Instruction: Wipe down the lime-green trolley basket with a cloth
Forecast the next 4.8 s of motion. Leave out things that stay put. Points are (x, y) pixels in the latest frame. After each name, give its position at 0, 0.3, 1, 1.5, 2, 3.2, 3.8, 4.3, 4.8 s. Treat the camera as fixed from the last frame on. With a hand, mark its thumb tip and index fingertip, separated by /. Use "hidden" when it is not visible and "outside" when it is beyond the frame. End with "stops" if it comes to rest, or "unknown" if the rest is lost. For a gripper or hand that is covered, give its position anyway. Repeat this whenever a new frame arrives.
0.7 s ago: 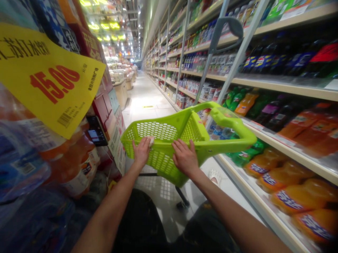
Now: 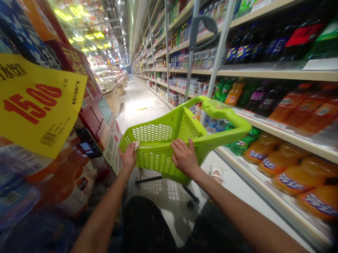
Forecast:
lime-green shopping trolley: (169, 143) (171, 143) (174, 142) (174, 142) (175, 142) (171, 142) (172, 141) (182, 137) (182, 137)
small white cloth: (136, 146) (134, 146) (142, 143) (144, 146) (142, 145) (154, 145) (157, 145) (173, 140) (193, 137)
left hand: (134, 152)/(136, 144) (133, 152)/(134, 144) (142, 146)/(142, 140) (144, 151)/(142, 142) (141, 151)/(140, 142) (150, 153)/(152, 143) (153, 153)/(156, 144) (173, 150)/(171, 139) (198, 148)/(193, 137)
right hand: (173, 152)/(170, 145) (173, 152)/(170, 144) (174, 153)/(170, 144) (174, 153)/(170, 144) (175, 153)/(171, 145) (174, 154)/(171, 147) (176, 153)/(173, 146) (173, 149)/(175, 134) (194, 140)/(197, 127)

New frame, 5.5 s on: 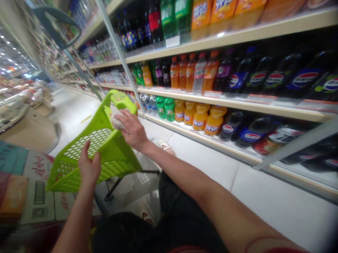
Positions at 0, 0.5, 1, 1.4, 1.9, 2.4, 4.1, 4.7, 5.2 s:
lime-green shopping trolley: (98, 144) (97, 155) (101, 156) (101, 157) stops
small white cloth: (117, 117) (124, 112) (113, 134) (114, 130) (123, 122) (132, 115) (114, 166) (104, 181) (118, 177)
left hand: (103, 152)/(94, 141) (105, 160)/(94, 152) (111, 161)/(99, 151) (112, 160)/(98, 152) unknown
right hand: (123, 126)/(113, 116) (130, 117)/(120, 108) (120, 136)/(110, 133) (119, 135)/(110, 132) unknown

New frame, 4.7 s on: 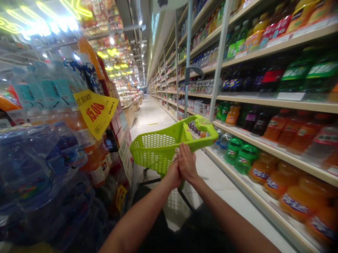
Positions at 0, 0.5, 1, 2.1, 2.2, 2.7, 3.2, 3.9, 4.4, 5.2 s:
lime-green shopping trolley: (165, 148) (165, 148) (166, 149) (166, 149) (166, 149) (165, 149) (165, 148) (167, 150) (170, 151) (171, 151)
small white cloth: (177, 153) (176, 162) (189, 143) (181, 164) (183, 148) (179, 165) (175, 161) (167, 163) (157, 161) (136, 152)
left hand: (182, 158)/(186, 155) (182, 166)/(182, 163) (177, 167)/(178, 160) (170, 173)/(172, 158) (170, 170)/(171, 156) (163, 171)/(163, 157) (159, 171)/(158, 157) (152, 172)/(150, 160) (146, 171)/(145, 160) (135, 171)/(134, 161)
right hand: (180, 155)/(180, 144) (181, 170)/(176, 159) (192, 150)/(185, 145) (185, 168)/(179, 164) (186, 158)/(180, 152) (182, 169)/(176, 165) (178, 167)/(173, 164) (170, 170)/(166, 166) (159, 168)/(155, 165) (137, 160)/(134, 157)

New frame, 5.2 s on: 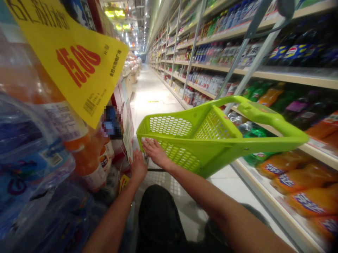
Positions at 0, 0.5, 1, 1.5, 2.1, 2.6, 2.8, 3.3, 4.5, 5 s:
lime-green shopping trolley: (190, 141) (191, 142) (193, 141) (193, 141) (197, 142) (202, 141) (202, 141) (206, 143) (220, 153) (222, 152)
small white cloth: (145, 141) (146, 151) (165, 153) (180, 156) (198, 159) (218, 163) (274, 132) (226, 138) (211, 148) (231, 145)
left hand: (143, 165)/(140, 152) (140, 167)/(138, 154) (154, 167)/(152, 152) (170, 169)/(170, 151) (186, 169)/(189, 150) (205, 166)/(204, 146) (207, 164)/(205, 144) (202, 162)/(200, 141) (181, 160)/(188, 144) (180, 161)/(182, 165)
right hand: (147, 152)/(143, 148) (147, 158)/(143, 155) (165, 163)/(161, 159) (183, 166)/(177, 162) (205, 169)/(198, 163) (226, 173)/(214, 166) (276, 151)/(264, 135) (226, 139)/(224, 136) (212, 154)/(206, 148) (239, 152)/(228, 143)

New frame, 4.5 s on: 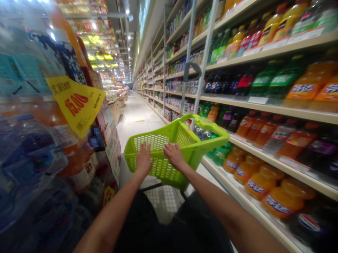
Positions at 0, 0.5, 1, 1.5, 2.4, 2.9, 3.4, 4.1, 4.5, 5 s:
lime-green shopping trolley: (169, 150) (168, 149) (169, 151) (171, 149) (169, 150) (169, 151) (171, 150) (167, 147) (168, 142) (164, 139)
small white cloth: (165, 148) (176, 144) (176, 145) (177, 144) (176, 144) (177, 145) (199, 139) (177, 140) (164, 142) (156, 142)
left hand: (145, 158)/(149, 147) (144, 159)/(146, 162) (148, 156)/(150, 160) (150, 156)/(152, 160) (150, 157)/(152, 160) (150, 157)/(152, 161) (144, 155)/(144, 148) (145, 150)/(143, 153) (149, 149)/(147, 147) (149, 154)/(148, 144)
right hand: (166, 152)/(163, 149) (180, 148)/(175, 144) (178, 149)/(174, 144) (180, 149)/(175, 144) (180, 149)/(175, 145) (180, 149)/(176, 145) (200, 142)/(197, 136) (181, 144)/(175, 141) (166, 147)/(161, 143) (160, 147)/(155, 144)

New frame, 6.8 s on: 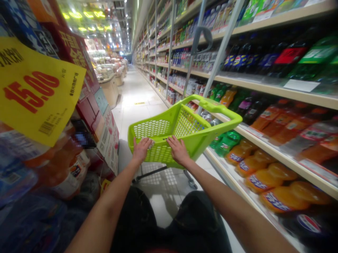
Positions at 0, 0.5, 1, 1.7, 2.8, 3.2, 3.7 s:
lime-green shopping trolley: (172, 138) (171, 135) (170, 133) (167, 135) stops
small white cloth: (151, 143) (149, 144) (155, 147) (157, 152) (157, 148) (161, 149) (158, 149)
left hand: (147, 146)/(152, 141) (146, 146)/(150, 142) (151, 149)/(156, 145) (153, 156)/(159, 152) (152, 154)/(157, 150) (157, 155)/(162, 151) (155, 154)/(159, 150)
right hand: (174, 150)/(167, 140) (176, 147)/(168, 138) (171, 148)/(166, 139) (171, 148)/(168, 141) (174, 146)/(175, 141) (169, 153)/(168, 148) (175, 153)/(176, 147)

